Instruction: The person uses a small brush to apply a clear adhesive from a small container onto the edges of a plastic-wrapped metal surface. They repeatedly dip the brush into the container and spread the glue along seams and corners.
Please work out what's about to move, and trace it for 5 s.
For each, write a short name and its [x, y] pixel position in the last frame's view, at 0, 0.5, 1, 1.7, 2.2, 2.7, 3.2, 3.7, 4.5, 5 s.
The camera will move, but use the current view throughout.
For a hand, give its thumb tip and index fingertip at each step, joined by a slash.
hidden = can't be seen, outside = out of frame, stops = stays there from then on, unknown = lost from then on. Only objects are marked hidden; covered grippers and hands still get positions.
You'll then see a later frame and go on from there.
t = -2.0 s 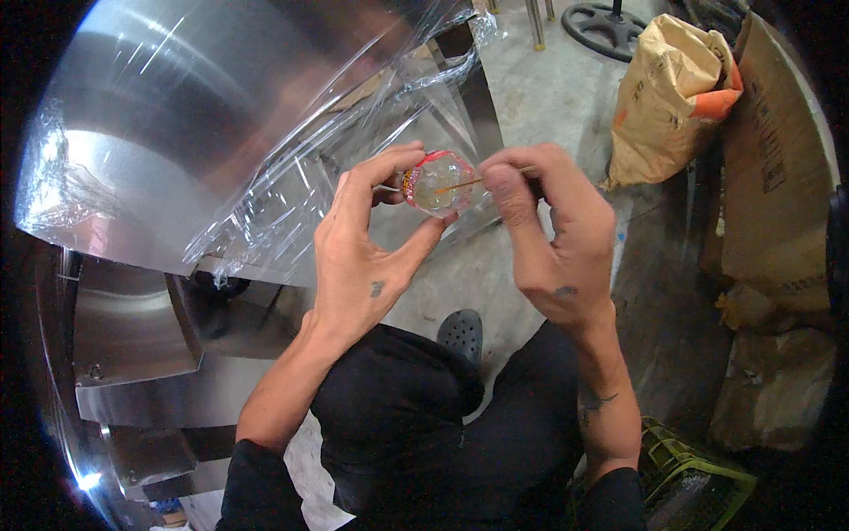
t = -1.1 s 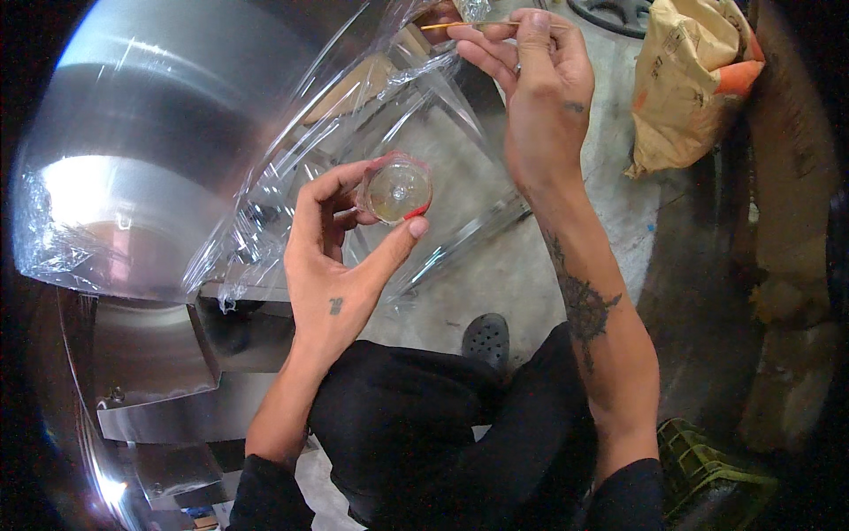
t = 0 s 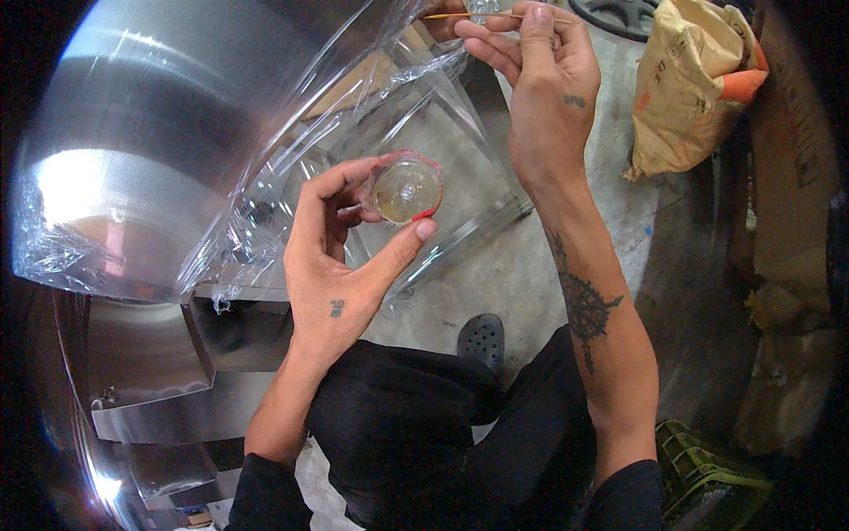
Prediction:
small clear plastic cup with red label: [405, 189] [403, 189] [399, 182] [403, 180] [391, 172] [392, 176] [392, 176] [390, 177] [392, 178] [384, 179]
thin wooden brush stick with orange tip: [496, 15] [501, 13] [508, 42] [448, 158] [510, 50] [499, 10] [500, 8] [498, 7] [498, 7] [461, 10]
left hand: [429, 227]/[373, 162] [422, 231]/[372, 162] [421, 224]/[368, 159] [419, 217]/[367, 152] [415, 205]/[363, 153] [414, 214]/[359, 154] [414, 213]/[361, 153] [413, 214]/[358, 156] [412, 215]/[360, 156] [409, 215]/[349, 158]
right hand: [543, 0]/[510, 8] [544, 3]/[513, 9] [567, 24]/[533, 34] [453, 148]/[463, 138] [548, 25]/[522, 39] outside/[516, 4] stops

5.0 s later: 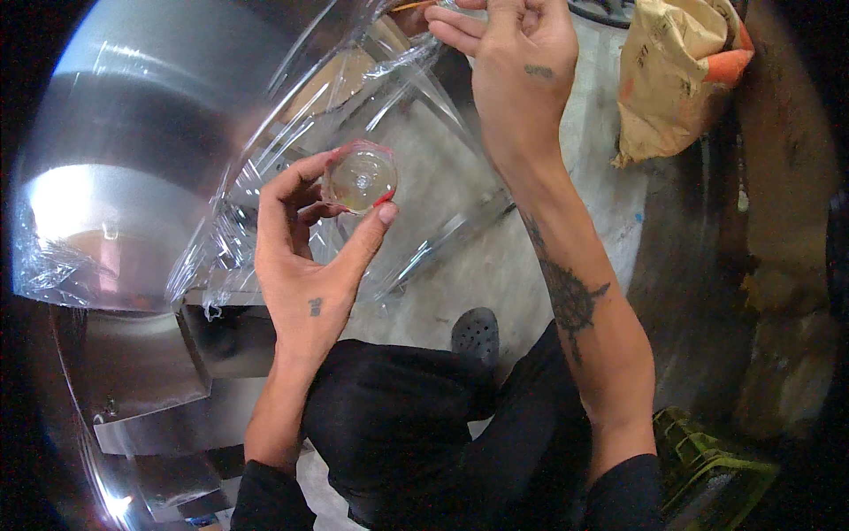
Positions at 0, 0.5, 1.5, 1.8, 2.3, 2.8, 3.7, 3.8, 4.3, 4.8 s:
small clear plastic cup with red label: [361, 177] [357, 179] [357, 179] [357, 180] [359, 179] [365, 176] [376, 171] [376, 169] [370, 166] [378, 167]
thin wooden brush stick with orange tip: [431, 3] [423, 4] [407, 6] [421, 3] [465, 5] outside [422, 141] [428, 140] [503, 16] outside
right hand: outside outside outside outside outside outside [418, 125]/[433, 127] [425, 124]/[441, 128] outside/[532, 8] outside

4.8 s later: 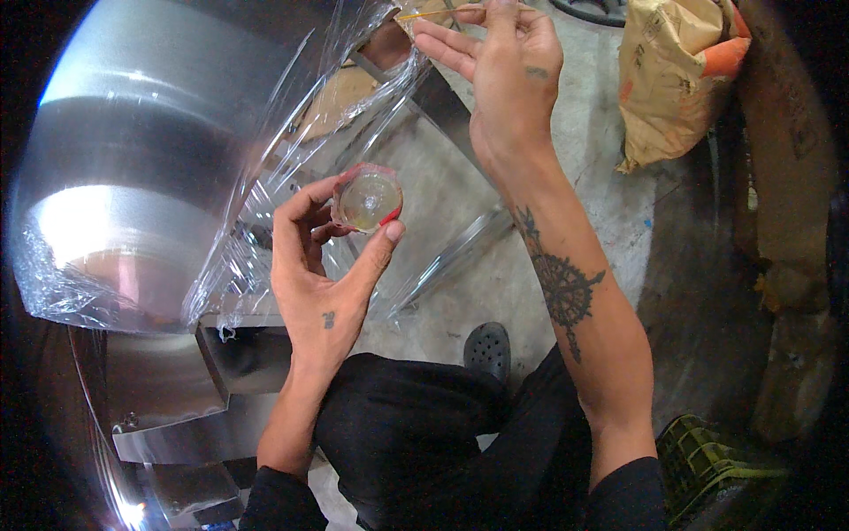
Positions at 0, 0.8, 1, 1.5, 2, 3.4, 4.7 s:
small clear plastic cup with red label: [367, 199] [362, 199] [363, 199] [364, 198] [372, 193] [461, 209] [541, 134]
thin wooden brush stick with orange tip: [464, 8] [457, 10] [457, 10] [461, 8] [420, 146] hidden [567, 113]
left hand: [393, 230]/[333, 182] [390, 228]/[330, 183] [389, 228]/[328, 182] [391, 227]/[331, 180] [399, 222]/[342, 173] [493, 276]/[411, 173] [605, 196]/[475, 91]
right hand: outside/[480, 9] outside/[480, 7] outside/[480, 7] outside/[475, 5] [458, 80]/[459, 104] [419, 25]/[424, 35] [368, 48]/[371, 64]

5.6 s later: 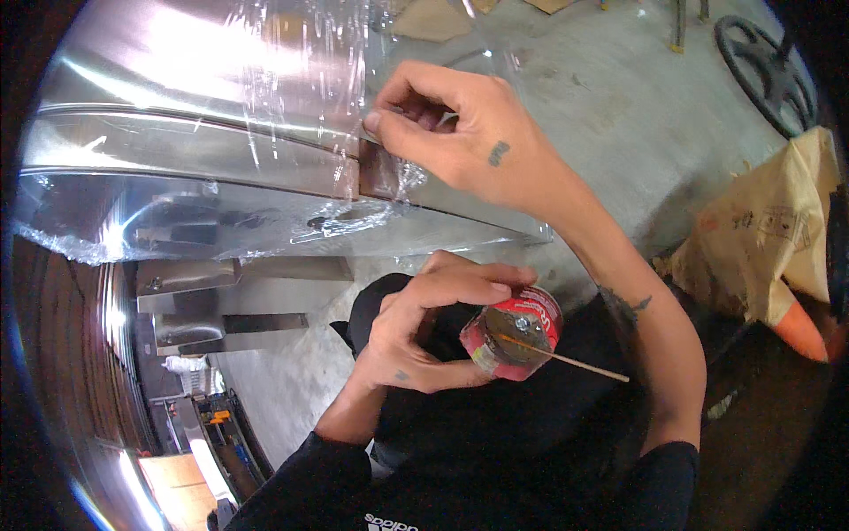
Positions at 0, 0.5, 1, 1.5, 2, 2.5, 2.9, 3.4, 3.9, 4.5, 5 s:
small clear plastic cup with red label: [512, 333] [518, 318] [509, 344] [445, 288] [463, 255] [452, 255] [419, 253] [418, 259] [423, 256] [423, 257] hidden
thin wooden brush stick with orange tip: [564, 358] [553, 344] [548, 379] [500, 267] [497, 269] [535, 215] hidden hidden hidden hidden hidden
left hand: [502, 370]/[502, 293] [502, 363]/[510, 277] [495, 382]/[495, 306] [465, 332]/[409, 257] [475, 286]/[428, 228] [470, 286]/[415, 225] [442, 284]/[381, 229] [438, 294]/[383, 235] [444, 295]/[388, 232] [445, 295]/[388, 231] unknown
right hand: [377, 126]/[389, 122] [377, 126]/[390, 125] [368, 125]/[385, 134] [473, 152]/[462, 128] [508, 272]/[507, 253] [587, 182]/[559, 185] unknown

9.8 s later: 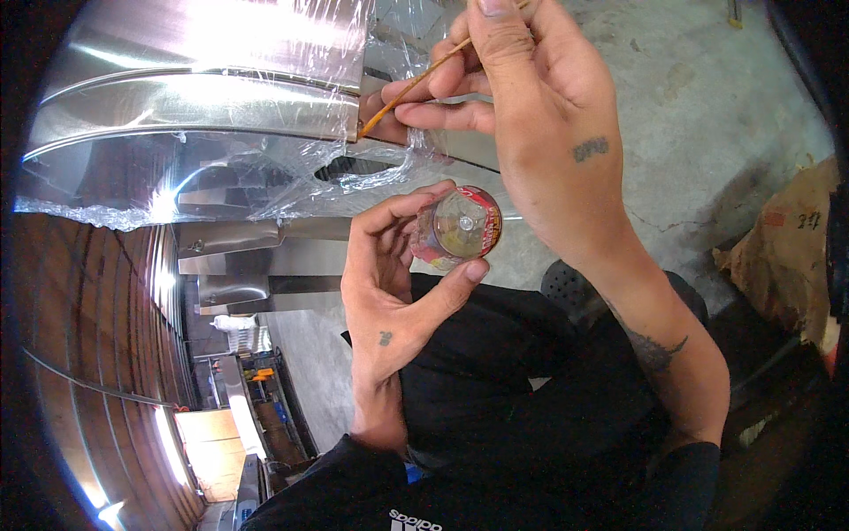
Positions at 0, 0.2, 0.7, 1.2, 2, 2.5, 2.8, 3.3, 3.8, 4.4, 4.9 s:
small clear plastic cup with red label: [460, 224] [460, 226] [463, 225] [466, 220] [472, 224] [474, 228] [473, 227] [520, 191] [538, 186] [432, 234] [410, 251]
thin wooden brush stick with orange tip: hidden hidden [451, 60] [442, 60] [504, 76] [486, 101] [509, 102] [551, 128] [602, 140] [435, 217] [448, 228]
left hand: [481, 269]/[417, 193] [480, 268]/[418, 195] [482, 271]/[421, 195] [486, 263]/[422, 190] [497, 269]/[434, 188] [501, 273]/[434, 191] [499, 273]/[435, 191] [544, 250]/[478, 159] [558, 248]/[488, 153] [461, 277]/[400, 209] [441, 290]/[375, 222]

